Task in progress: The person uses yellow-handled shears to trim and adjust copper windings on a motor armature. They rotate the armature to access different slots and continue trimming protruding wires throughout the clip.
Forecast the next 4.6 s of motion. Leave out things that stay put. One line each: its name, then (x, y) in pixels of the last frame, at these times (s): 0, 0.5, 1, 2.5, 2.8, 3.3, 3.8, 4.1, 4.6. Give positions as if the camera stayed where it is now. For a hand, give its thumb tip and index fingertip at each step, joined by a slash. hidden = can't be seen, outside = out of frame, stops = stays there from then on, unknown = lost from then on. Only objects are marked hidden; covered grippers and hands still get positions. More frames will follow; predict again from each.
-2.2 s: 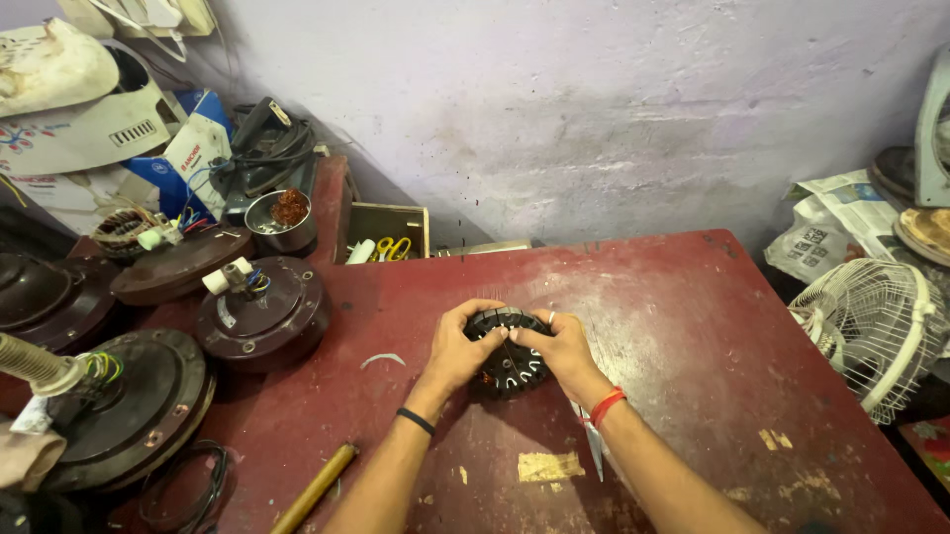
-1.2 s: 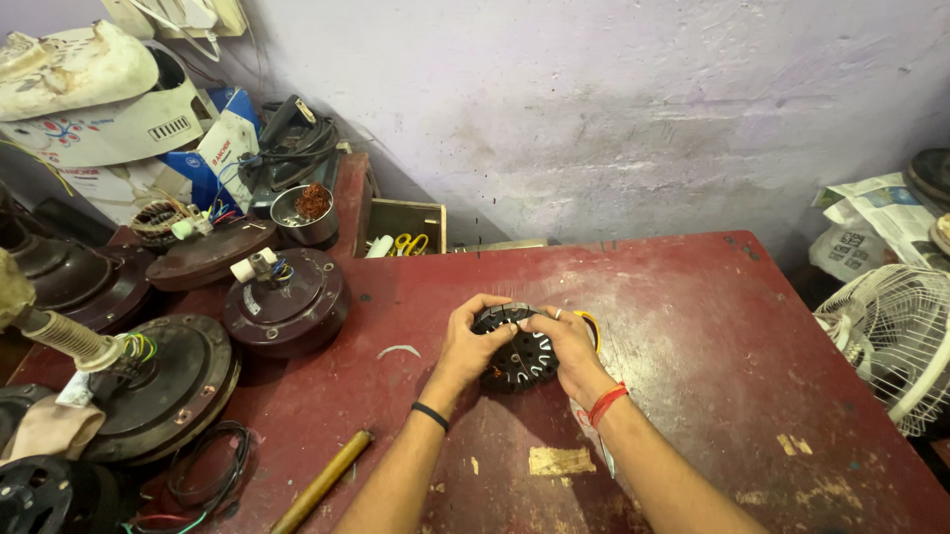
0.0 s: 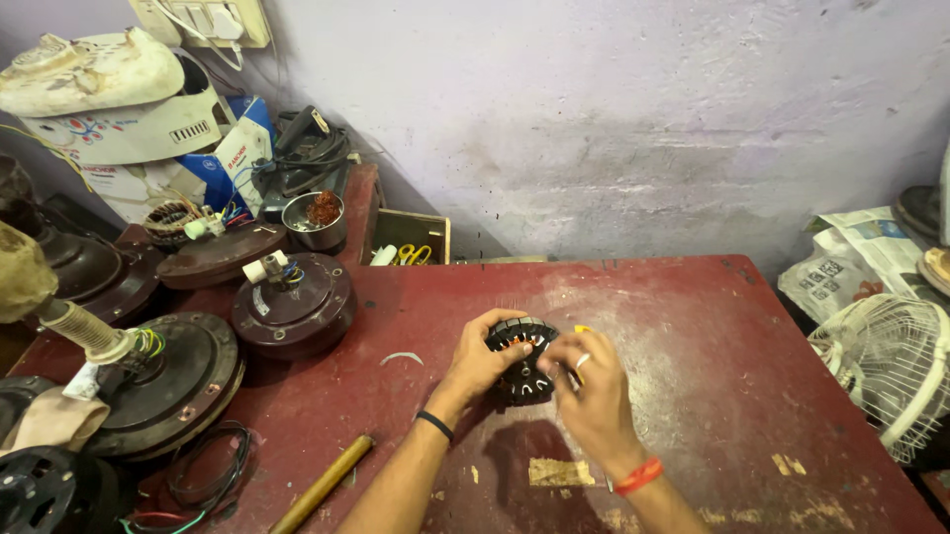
black motor armature with copper windings: (522, 360) (535, 368) (544, 371) (529, 361) (531, 357) (524, 364) (518, 362) stops
left hand: (529, 349)/(523, 322) (541, 369)/(539, 340) (552, 381)/(535, 338) (530, 370)/(533, 343) (523, 371)/(530, 339) (518, 353)/(525, 337) (506, 360)/(510, 335) (504, 366)/(505, 338) (490, 365)/(504, 342)
right hand: (542, 364)/(548, 358) (554, 324)/(556, 321) (548, 331)/(548, 328) (536, 369)/(540, 373) (529, 375)/(529, 376) (531, 398)/(532, 401) (529, 495)/(535, 491) (545, 356)/(559, 330) (518, 340)/(525, 321)

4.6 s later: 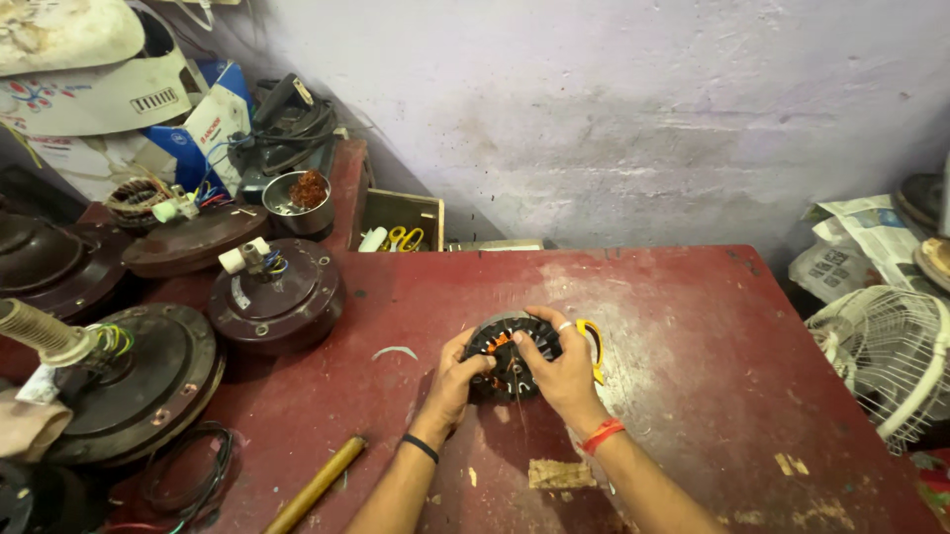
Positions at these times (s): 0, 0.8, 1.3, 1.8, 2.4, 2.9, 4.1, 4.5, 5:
black motor armature with copper windings: (512, 356) (521, 371) (486, 357) (503, 344) (506, 346) (510, 354) stops
large yellow-handled shears: (594, 371) (594, 371) (594, 371) (594, 371) (540, 356) (551, 367) (486, 354) (473, 360) (497, 357)
left hand: (488, 362)/(502, 338) (498, 353)/(502, 332) (473, 338)/(480, 316) (494, 328)/(500, 323) (497, 326)/(501, 324) (501, 336)/(507, 334) stops
right hand: (518, 336)/(525, 315) (546, 359)/(552, 334) (528, 359)/(533, 343) (556, 349)/(555, 343) (575, 385)/(588, 385) (574, 373)/(577, 364) (514, 358)/(521, 351) (505, 364)/(509, 357) (521, 365)/(526, 357)

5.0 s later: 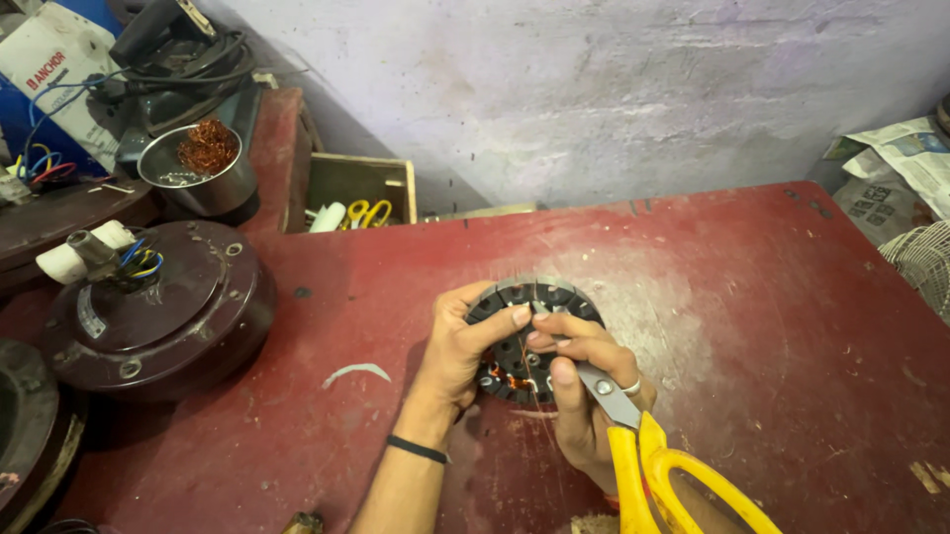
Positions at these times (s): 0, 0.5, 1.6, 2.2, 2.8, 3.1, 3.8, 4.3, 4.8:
black motor armature with copper windings: (531, 341) (535, 342) (539, 341) (536, 340) (549, 350) (537, 331) (467, 363) (482, 361) (486, 360)
large yellow-handled shears: (635, 433) (610, 414) (670, 431) (657, 425) (721, 280) (718, 255) (681, 226) (669, 220) (692, 268)
left hand: (523, 311)/(525, 309) (529, 314)/(528, 312) (524, 312)/(533, 307) (526, 308)/(531, 305) (540, 308)/(535, 299) (518, 282)/(510, 257) (435, 299)/(473, 292) (460, 305)/(494, 278) (467, 304)/(500, 290)
right hand: (559, 359)/(566, 345) (543, 346)/(554, 336) (589, 357)/(588, 337) (568, 360)/(566, 348) (649, 264)/(630, 269) (618, 280)/(606, 287) (560, 275)/(579, 259) (555, 276)/(574, 265) (542, 299)/(571, 293)

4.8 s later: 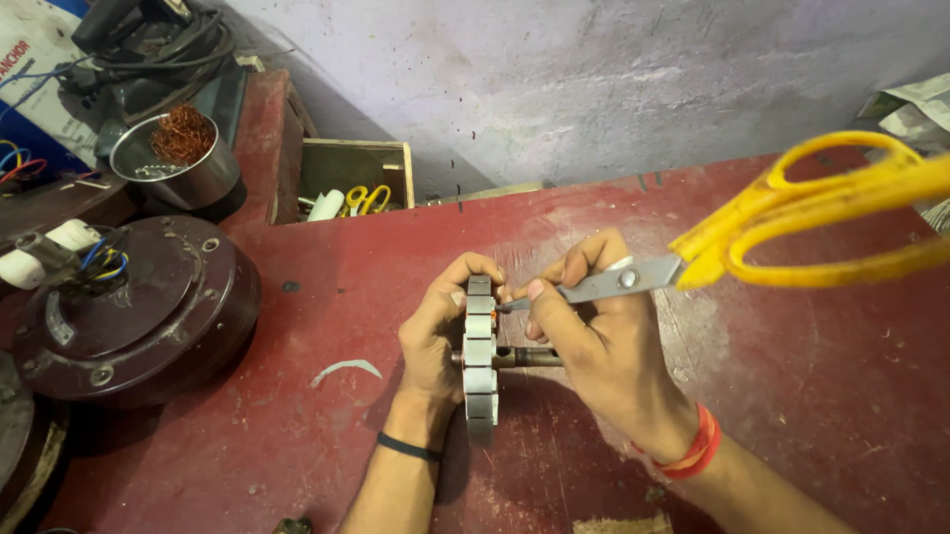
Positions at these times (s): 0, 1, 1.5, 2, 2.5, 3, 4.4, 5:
black motor armature with copper windings: (481, 355) (483, 352) (481, 353) (482, 352) (482, 354) (497, 349) (543, 341) (538, 342)
large yellow-handled shears: (712, 255) (713, 229) (714, 240) (718, 259) (715, 260) (732, 219) (700, 246) (695, 278)
left hand: (458, 295)/(495, 277) (458, 290)/(495, 279) (455, 289)/(495, 278) (457, 288)/(494, 279) (457, 290)/(494, 277) (469, 291)/(505, 273) (521, 283)/(514, 243) (512, 282)/(515, 245)
right hand: (540, 289)/(572, 282) (553, 272)/(584, 265) (555, 276)/(585, 268) (548, 285)/(586, 276) (541, 295)/(579, 282) (573, 253)/(604, 248) (546, 279)/(560, 270) (542, 284)/(551, 281)

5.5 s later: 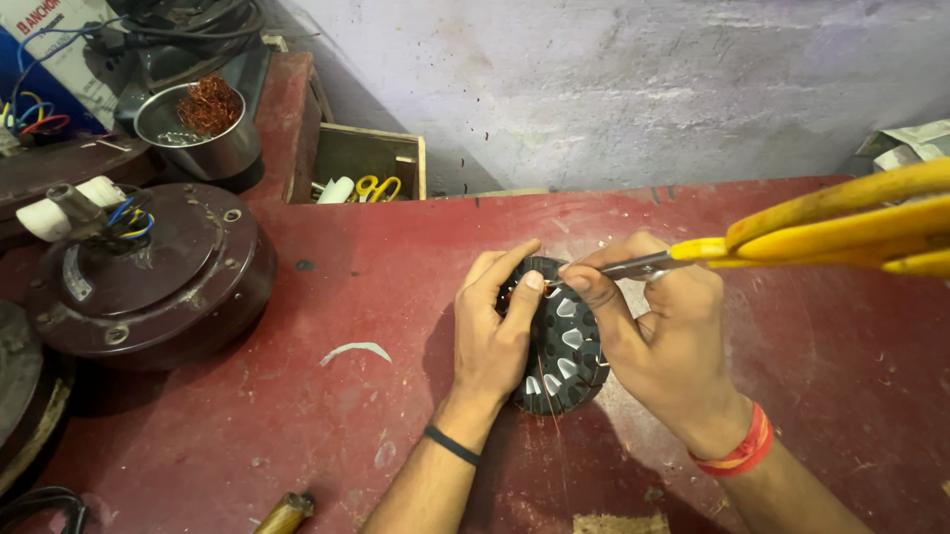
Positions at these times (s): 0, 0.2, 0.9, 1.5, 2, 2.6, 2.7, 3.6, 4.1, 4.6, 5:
black motor armature with copper windings: (554, 337) (557, 339) (562, 342) (558, 338) (534, 343) (498, 347) (498, 348) (501, 346) (504, 349) (539, 318) (563, 316)
large yellow-handled shears: (727, 251) (721, 236) (739, 263) (722, 261) (793, 202) (748, 255) (739, 259) (741, 267) (696, 381) (839, 234) (822, 204)
left hand: (536, 273)/(536, 244) (539, 276)/(538, 254) (542, 285)/(545, 270) (552, 282)/(545, 260) (518, 287)/(533, 271) (480, 290)/(519, 274) (481, 288)/(519, 273) (483, 291)/(521, 278) (484, 291)/(521, 273) (508, 271)/(513, 252) (551, 272)/(523, 259)
right hand: (571, 272)/(581, 273) (573, 271)/(584, 275) (582, 278)/(592, 276) (571, 274)/(588, 281) (668, 212)/(649, 231) (587, 277)/(574, 276) (579, 282)/(571, 279) (587, 277)/(582, 281) (550, 324)/(558, 320) (683, 222)/(675, 236) (658, 218)/(657, 219)

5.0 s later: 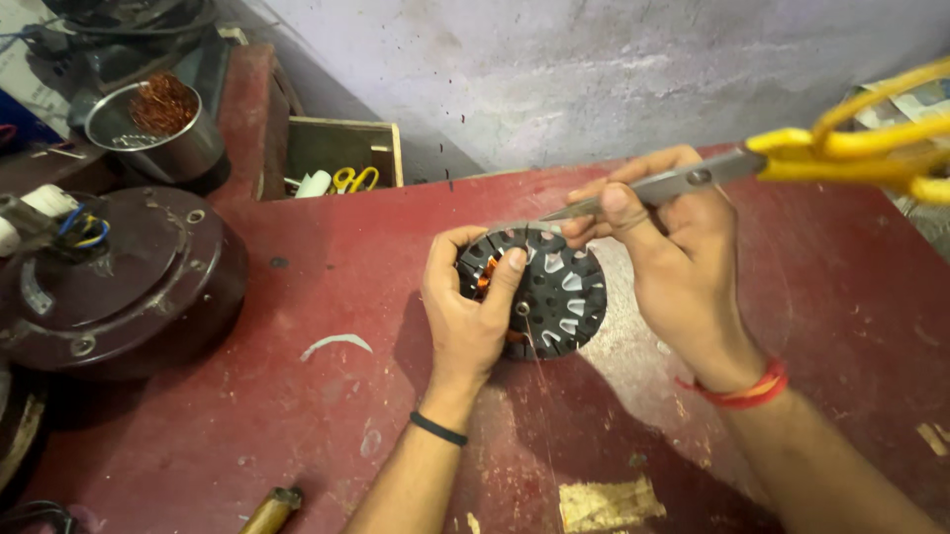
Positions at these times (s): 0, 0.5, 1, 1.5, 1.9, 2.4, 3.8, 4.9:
black motor armature with copper windings: (534, 294) (546, 295) (555, 301) stops
large yellow-handled shears: (772, 157) (777, 196) (764, 238) (756, 288) (777, 286) (791, 268) (761, 290) (747, 311)
left hand: (518, 251)/(491, 241) (541, 266)/(504, 248) (531, 286)/(535, 237) (526, 282)/(531, 238) (524, 276)/(534, 242) (524, 277)/(535, 244) (522, 282)/(535, 247) (528, 279)/(546, 252)
right hand: (614, 186)/(616, 187) (625, 212)/(627, 217) (615, 246)/(627, 251) (596, 268)/(611, 269) (631, 264)/(646, 262) (650, 247)/(656, 253) (610, 263)/(625, 261) (594, 272)/(612, 282)

